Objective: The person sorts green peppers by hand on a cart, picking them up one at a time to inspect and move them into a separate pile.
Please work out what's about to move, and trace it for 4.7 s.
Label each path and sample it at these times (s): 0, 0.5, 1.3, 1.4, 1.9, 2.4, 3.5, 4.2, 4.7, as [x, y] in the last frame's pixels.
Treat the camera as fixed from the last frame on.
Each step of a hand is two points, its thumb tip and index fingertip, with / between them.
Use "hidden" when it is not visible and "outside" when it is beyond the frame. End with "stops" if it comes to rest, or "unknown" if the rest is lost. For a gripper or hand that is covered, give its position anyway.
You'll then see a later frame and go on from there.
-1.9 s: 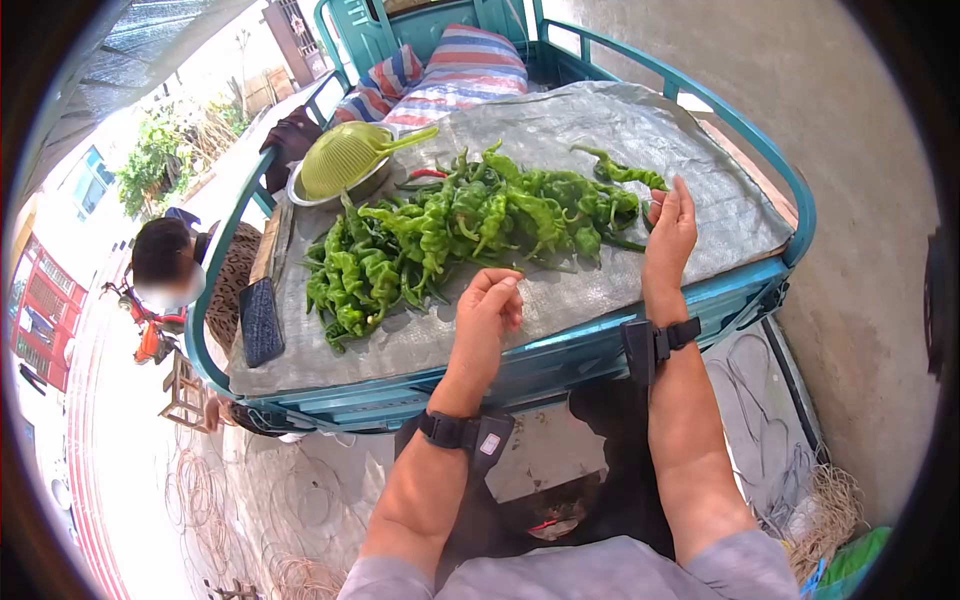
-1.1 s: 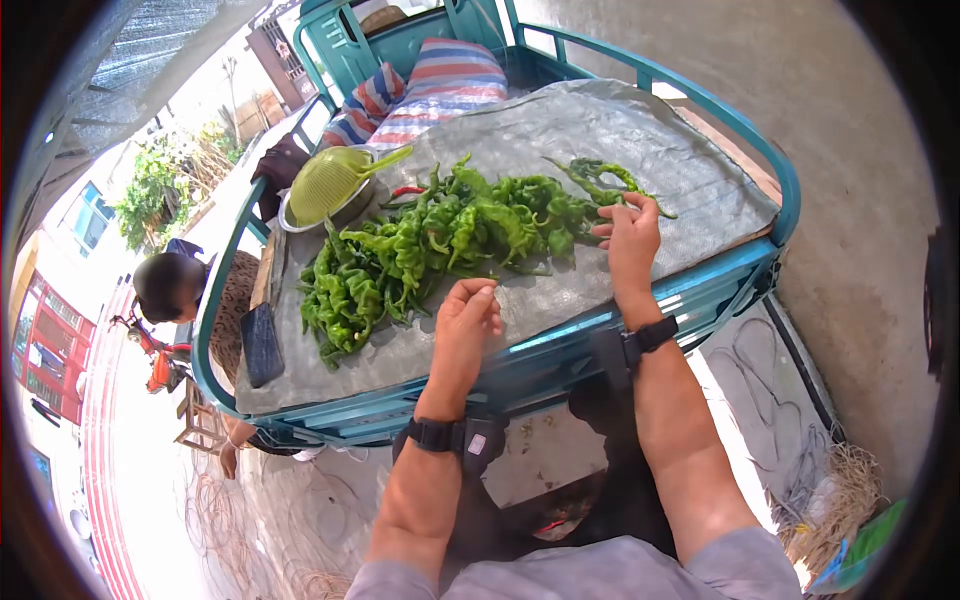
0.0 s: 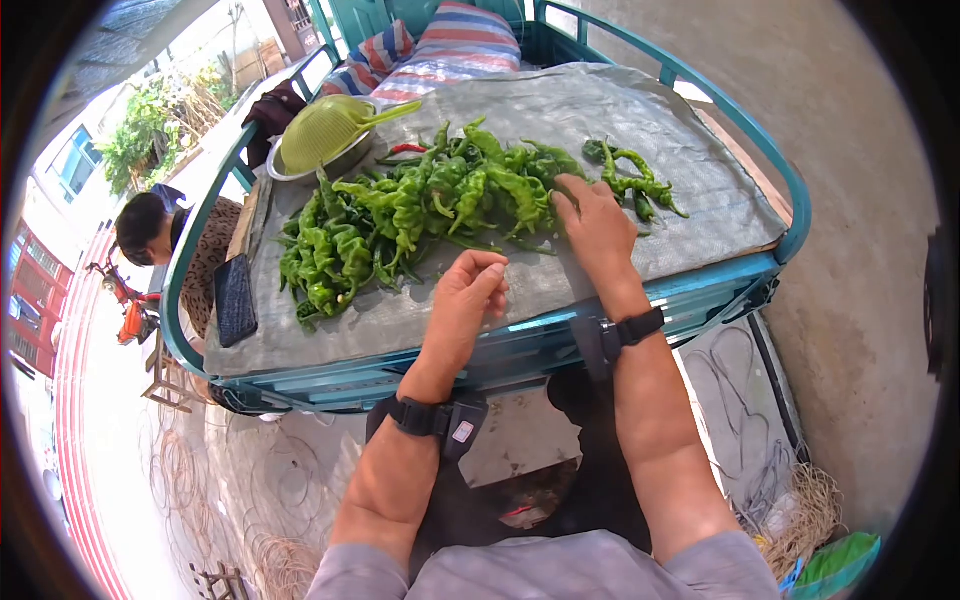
thin wavy green pepper: hidden [604, 130] [607, 163] [607, 163] [607, 163] [607, 163] hidden hidden hidden
small dark green pepper: hidden hidden [589, 193] [591, 192] [587, 156] hidden hidden hidden hidden
short plump green pepper: [568, 221] [568, 221] [568, 221] [568, 221] [568, 221] [491, 241] [579, 209] [583, 184] [583, 184]
left hand: [497, 265]/[505, 262] [499, 268]/[506, 266] [505, 269]/[511, 267] [506, 271]/[512, 269] [510, 271]/[515, 264] [488, 235]/[498, 228] [525, 257]/[529, 246] stops
right hand: [559, 197]/[566, 182] [623, 175]/[623, 169] [593, 212]/[605, 184] [593, 208]/[606, 181] [621, 184]/[622, 180] [536, 242]/[531, 235] [592, 223]/[601, 205] [631, 185]/[628, 183] [574, 203]/[581, 181]

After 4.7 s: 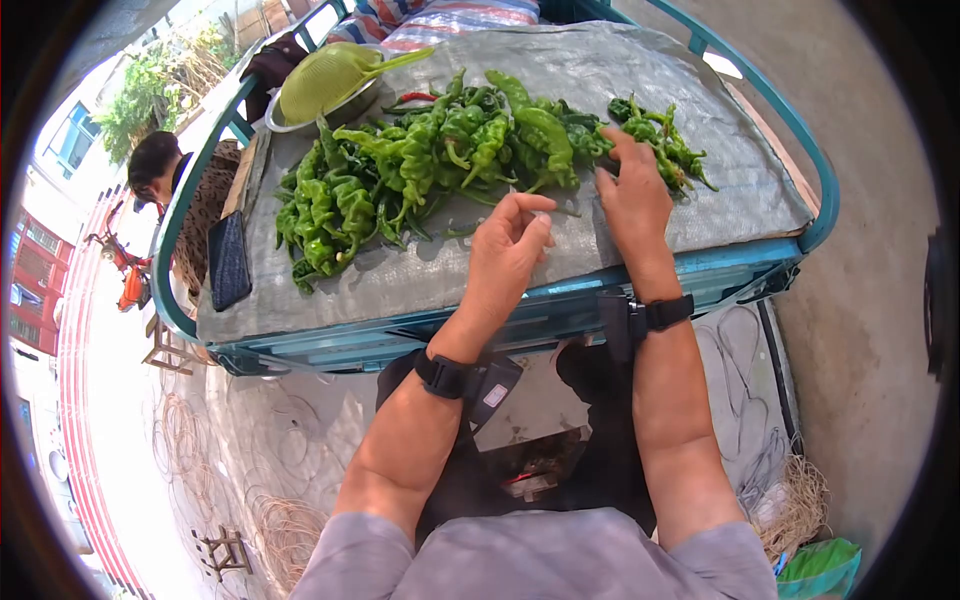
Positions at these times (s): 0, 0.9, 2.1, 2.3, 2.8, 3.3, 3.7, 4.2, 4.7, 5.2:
long light green pepper: [543, 132] [543, 132] [480, 115] [518, 121] [624, 145] hidden hidden hidden hidden hidden
small wrinkled green pepper: hidden hidden hidden hidden hidden hidden hidden hidden [562, 115] [521, 92]
left hand: [547, 216]/[553, 207] [546, 219]/[553, 209] [522, 172]/[525, 161] [532, 168]/[522, 152] [523, 174]/[527, 168] [525, 180]/[531, 176] [533, 189]/[534, 179] stops
right hand: [603, 163]/[612, 139] [618, 160]/[617, 171] [558, 182]/[539, 186] [558, 199]/[547, 187] [667, 166]/[661, 161] [548, 165]/[562, 157] [550, 159]/[560, 158] [621, 104]/[628, 112] [572, 124]/[576, 106] [543, 91]/[549, 88]

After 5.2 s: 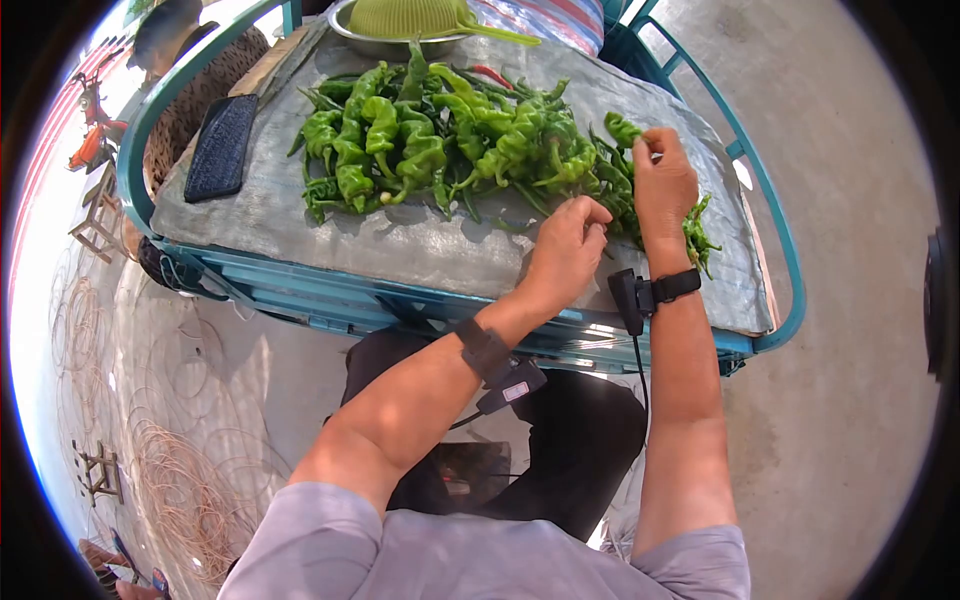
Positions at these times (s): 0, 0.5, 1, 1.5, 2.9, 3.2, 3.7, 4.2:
left hand: [599, 224]/[603, 219] [599, 226]/[602, 221] [587, 219]/[588, 208] [579, 217]/[578, 203] [586, 224]/[590, 212] stops
right hand: [642, 142]/[647, 143] [700, 207]/[700, 212] [627, 202]/[634, 181] [651, 193]/[662, 185] [675, 213]/[671, 213] [670, 212]/[665, 209] [675, 218]/[684, 218] [594, 190]/[611, 187]

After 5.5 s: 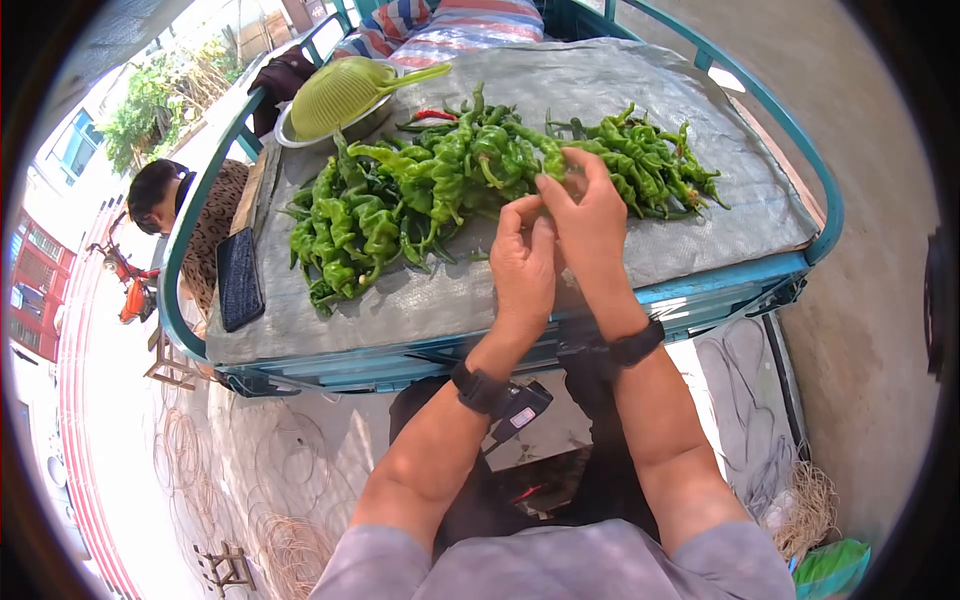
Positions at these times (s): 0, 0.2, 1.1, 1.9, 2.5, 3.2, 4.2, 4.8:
crinkled green pepper: [546, 154] [594, 134] hidden hidden hidden hidden hidden hidden
long tapered dark green pepper: hidden hidden [490, 143] [535, 121] [555, 147] hidden hidden hidden
broad bright green pepper: hidden hidden hidden [515, 164] [515, 164] [630, 126] hidden hidden
left hand: [545, 220]/[538, 202] [543, 220]/[527, 200] [531, 208]/[487, 179] [541, 220]/[528, 193] [551, 226]/[536, 197] [563, 240]/[557, 217] [531, 232]/[525, 203] [531, 232]/[525, 205]
right hand: [545, 175]/[567, 152] [581, 170]/[606, 147] [495, 182]/[506, 177] [595, 151]/[588, 146] [585, 199]/[592, 195] [586, 166]/[605, 148] [545, 187]/[529, 172] [540, 188]/[531, 181]

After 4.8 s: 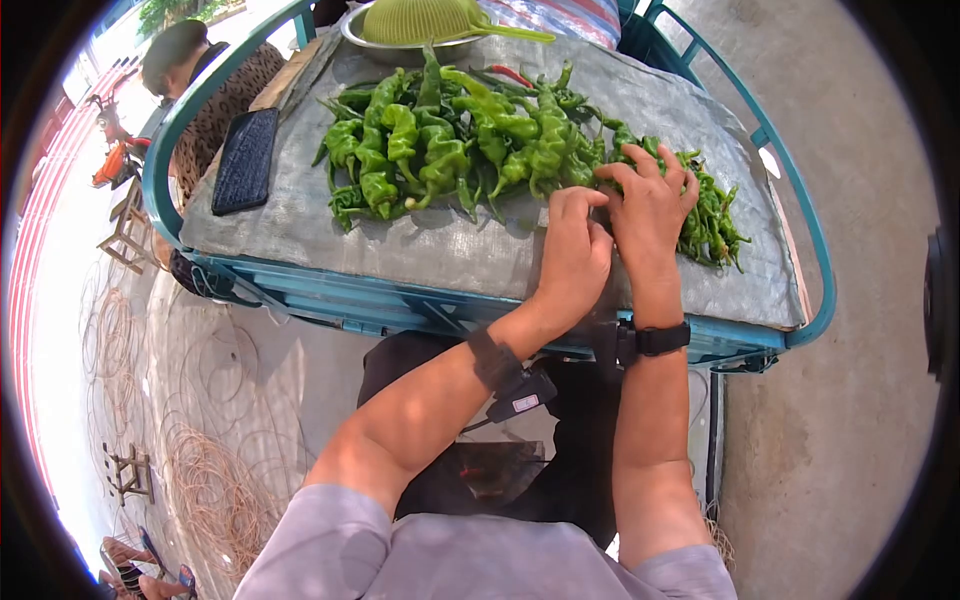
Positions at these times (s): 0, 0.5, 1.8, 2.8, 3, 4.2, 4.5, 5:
long twisted green pepper: [549, 138] [549, 138] [566, 134] [553, 110] [555, 110] [527, 116] [523, 113] [547, 119]
left hand: [594, 224]/[601, 197] [597, 230]/[602, 204] [567, 180]/[564, 126] [553, 171]/[533, 159] [552, 172]/[534, 163] [545, 168]/[501, 153] [541, 167]/[498, 152] [537, 157]/[505, 147]
right hand: [611, 187]/[606, 177] [703, 162]/[698, 153] [598, 211]/[602, 175] [611, 183]/[620, 162] [598, 170]/[604, 149] [648, 159]/[654, 172] [678, 183]/[693, 180] [577, 182]/[572, 179]

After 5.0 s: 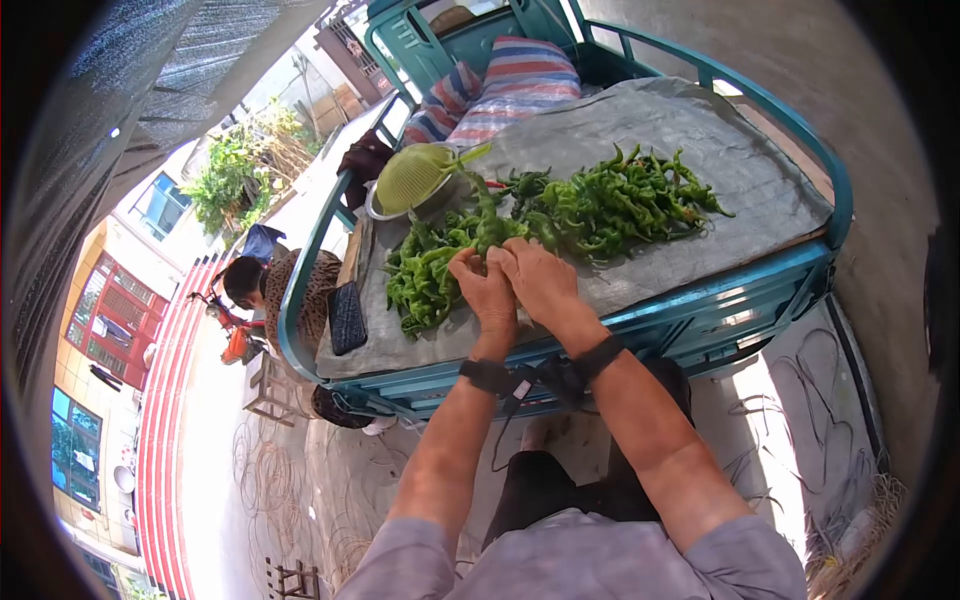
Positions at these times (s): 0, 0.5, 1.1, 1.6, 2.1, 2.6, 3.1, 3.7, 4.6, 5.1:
long twisted green pepper: [489, 219] [536, 203] [562, 196] hidden hidden hidden hidden hidden hidden hidden
thick light green pepper: hidden hidden hidden hidden hidden [479, 218] [483, 216] [517, 194] hidden hidden
bent green pepper: hidden hidden hidden hidden hidden hidden hidden hidden [458, 178] [483, 200]
left hand: [490, 248]/[474, 252] [505, 222]/[511, 202] [472, 218]/[481, 200] [474, 216]/[501, 193] [468, 263]/[475, 234] [457, 222]/[466, 198] [462, 216]/[455, 189] [470, 248]/[469, 226] [469, 203]/[447, 185] [482, 207]/[475, 200]
right hand: [499, 255]/[511, 250] [549, 214]/[543, 207] [546, 226]/[548, 207] [522, 217]/[518, 212] [531, 225]/[541, 215] [505, 236]/[513, 213] [513, 234]/[500, 234] [537, 233]/[541, 220] [527, 229]/[529, 220] [508, 246]/[506, 249]

